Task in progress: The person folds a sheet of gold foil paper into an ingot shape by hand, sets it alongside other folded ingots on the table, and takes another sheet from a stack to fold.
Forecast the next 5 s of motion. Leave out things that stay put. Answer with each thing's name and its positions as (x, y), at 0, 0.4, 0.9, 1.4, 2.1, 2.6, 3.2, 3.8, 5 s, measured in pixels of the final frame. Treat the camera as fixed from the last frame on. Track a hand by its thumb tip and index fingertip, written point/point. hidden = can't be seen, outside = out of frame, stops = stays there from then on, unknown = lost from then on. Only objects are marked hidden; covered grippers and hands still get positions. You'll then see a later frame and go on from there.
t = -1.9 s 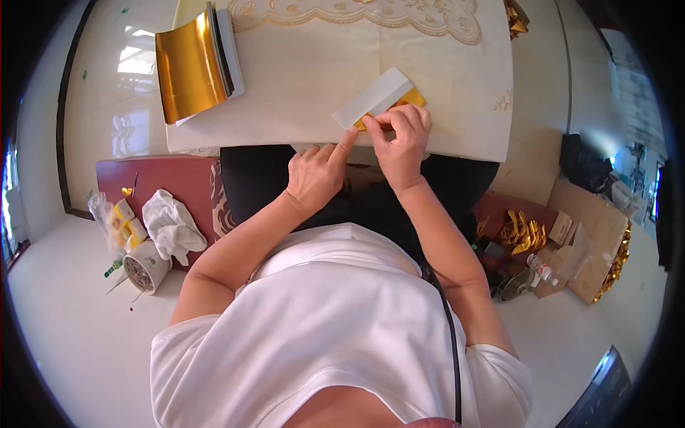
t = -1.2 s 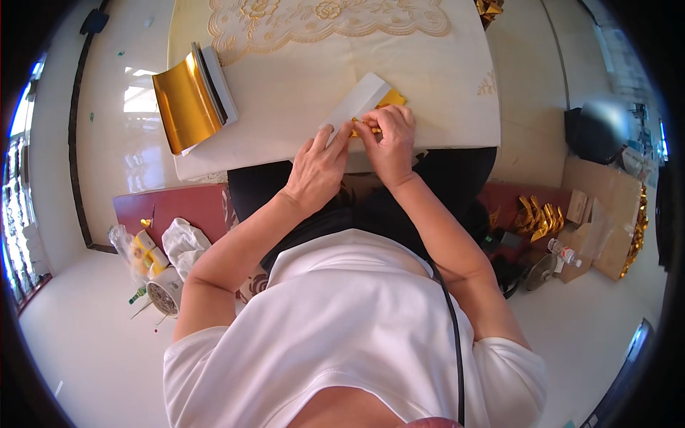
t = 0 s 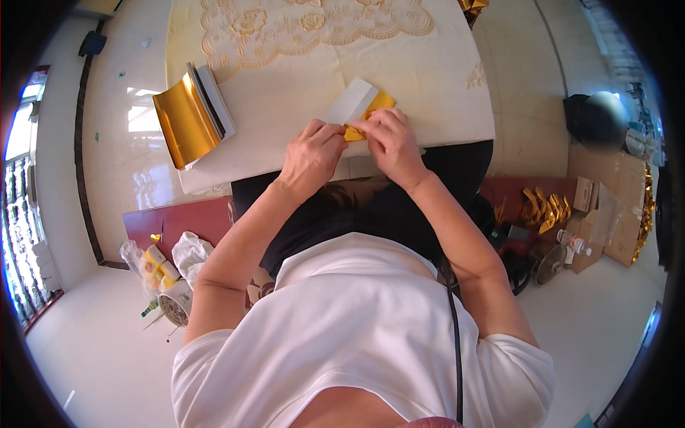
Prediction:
left hand: (339, 147)/(342, 142) (342, 168)/(346, 140) (335, 168)/(345, 138) (342, 178)/(342, 142) (353, 168)/(356, 130) (346, 168)/(354, 133) (332, 171)/(342, 136) (332, 175)/(337, 140) (338, 161)/(341, 127)
right hand: (371, 135)/(358, 124) (354, 166)/(355, 134) (357, 162)/(350, 132) (360, 161)/(352, 132) (372, 159)/(363, 129) (374, 162)/(364, 134) (356, 165)/(348, 129) (360, 155)/(351, 120) (372, 159)/(364, 126)

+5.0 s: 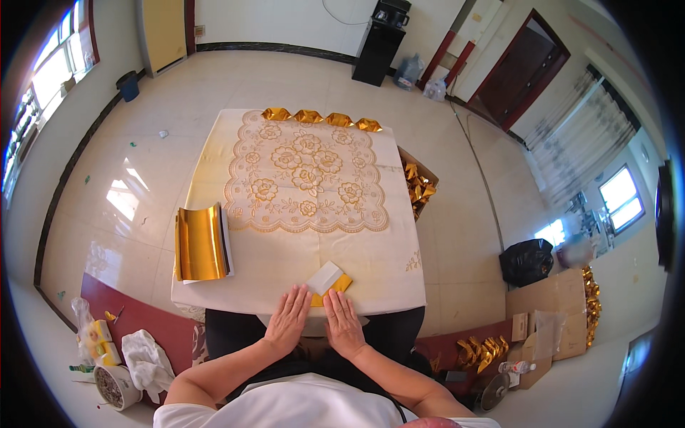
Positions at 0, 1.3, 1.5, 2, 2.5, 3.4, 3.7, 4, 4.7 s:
gold foil paper with white backing: (324, 284) (326, 283) (326, 284) (307, 279) (298, 290) (298, 291) (297, 290) (304, 295) (311, 300)
left hand: (300, 319)/(308, 293) (319, 313)/(320, 291) (319, 307)/(324, 293) (292, 295)/(303, 286) (290, 305)/(296, 296) (288, 294)/(293, 284) (282, 291)/(287, 281) (287, 294)/(292, 281) (297, 300)/(307, 292)
right hand: (327, 322)/(326, 296) (333, 309)/(337, 284) (343, 276)/(350, 257) (333, 294)/(334, 275) (323, 316)/(323, 301) (318, 318)/(321, 318) (320, 316)/(322, 315) (320, 316)/(323, 314) (326, 317)/(327, 320)

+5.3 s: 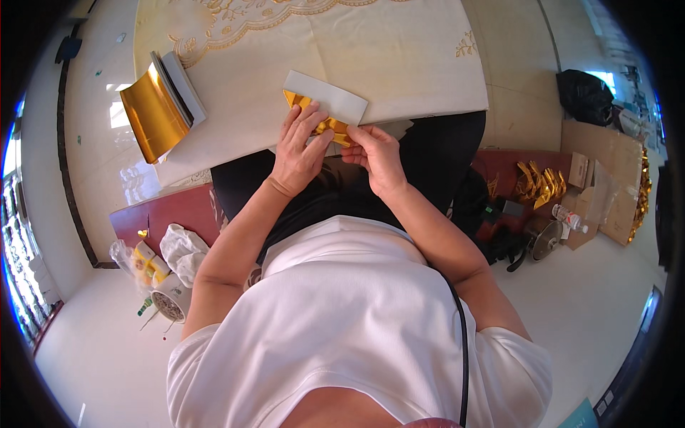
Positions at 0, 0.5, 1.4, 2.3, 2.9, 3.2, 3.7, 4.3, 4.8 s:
gold foil paper with white backing: (324, 108) (325, 112) (324, 109) (323, 107) (325, 107) (326, 105) (327, 101) (334, 78) (334, 79)
left hand: (325, 138)/(330, 133) (326, 142)/(331, 135) (330, 129)/(323, 131) (329, 129)/(323, 130) (320, 136)/(333, 116) (330, 139)/(334, 118) (335, 126)/(332, 110) (360, 119)/(354, 87) (356, 132)/(353, 94)
right hand: (350, 125)/(349, 135) (361, 135)/(363, 131) (351, 127)/(353, 125) (349, 126)/(354, 125) (361, 124)/(365, 123) (362, 126)/(361, 134) (355, 107)/(349, 123) (371, 77)/(375, 71) (364, 104)/(358, 88)

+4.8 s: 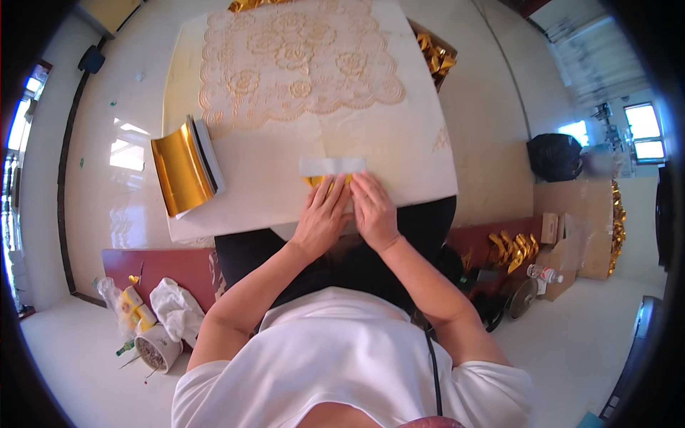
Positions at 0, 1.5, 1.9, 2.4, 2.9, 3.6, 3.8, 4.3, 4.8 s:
gold foil paper with white backing: (333, 171) (336, 181) (334, 178) (336, 195) (339, 199) (341, 198) (340, 194) (337, 185) (335, 183)
left hand: (347, 217)/(347, 185) (317, 192)/(329, 180) (311, 183)/(317, 173) (324, 221)/(323, 199) (325, 217)/(330, 201) (330, 215)/(337, 200) (326, 206)/(329, 199) (321, 196)/(315, 194) (321, 194)/(310, 183)
right hand: (356, 194)/(353, 180) (353, 200)/(354, 176) (350, 201)/(353, 175) (351, 217)/(350, 188) (357, 211)/(349, 192) (357, 206)/(348, 194) (354, 200)/(350, 191) (356, 183)/(357, 181) (355, 181)/(358, 179)

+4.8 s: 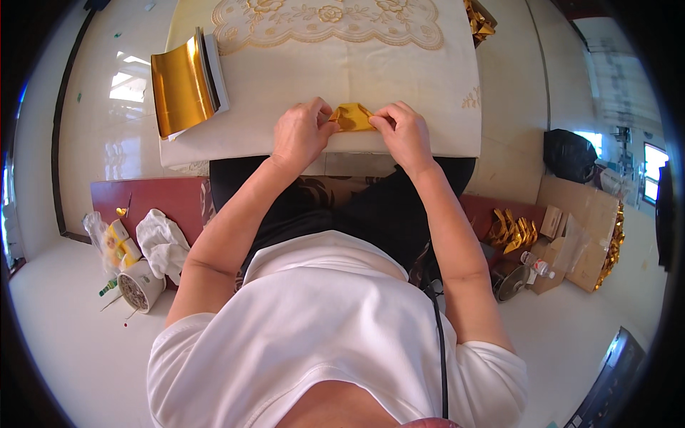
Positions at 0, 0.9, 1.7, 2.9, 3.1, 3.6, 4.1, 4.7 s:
gold foil paper with white backing: (351, 118) (349, 118) (345, 118) (347, 111) (347, 115) (348, 124) (344, 150) (359, 196)
left hand: (335, 127)/(324, 114) (332, 127)/(323, 113) (323, 129)/(341, 107) (335, 125)/(334, 111) (335, 133)/(334, 116) (328, 140)/(336, 127) (321, 150)/(327, 148) (306, 174)/(314, 166)
right hand: (374, 120)/(378, 118) (374, 120)/(378, 117) (371, 124)/(354, 103) (378, 126)/(362, 101) (376, 129)/(362, 105) (366, 140)/(366, 121) (363, 154)/(363, 146) (407, 207)/(399, 190)

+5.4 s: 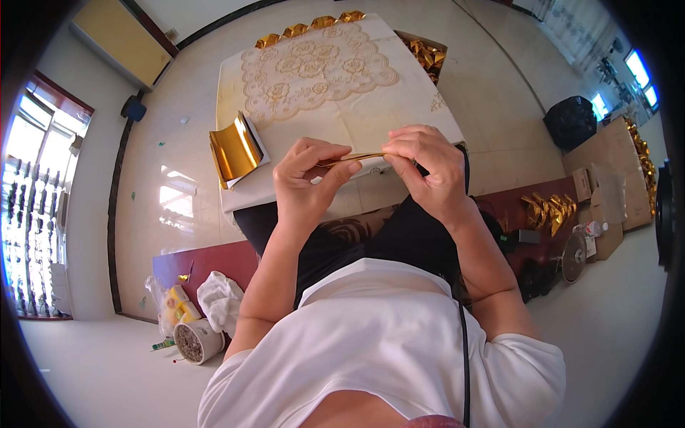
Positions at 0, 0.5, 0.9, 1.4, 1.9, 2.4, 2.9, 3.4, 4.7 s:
gold foil paper with white backing: (359, 158) (357, 154) (360, 163) (358, 174) (360, 154) (364, 121) (375, 92) (353, 98) (336, 72)
left hand: (353, 164)/(347, 148) (360, 169)/(357, 157) (348, 178)/(349, 164) (337, 191)/(342, 177) (338, 180)/(336, 164) (313, 157)/(303, 138) (326, 146)/(320, 124) (288, 139)/(265, 120) (304, 31)/(311, 29)
right hand: (387, 155)/(388, 149) (375, 165)/(379, 157) (376, 173)/(381, 163) (388, 186)/(393, 175) (388, 167)/(385, 156) (417, 130)/(420, 115) (375, 131)/(360, 104) (424, 96)/(446, 78) (339, 58)/(354, 56)

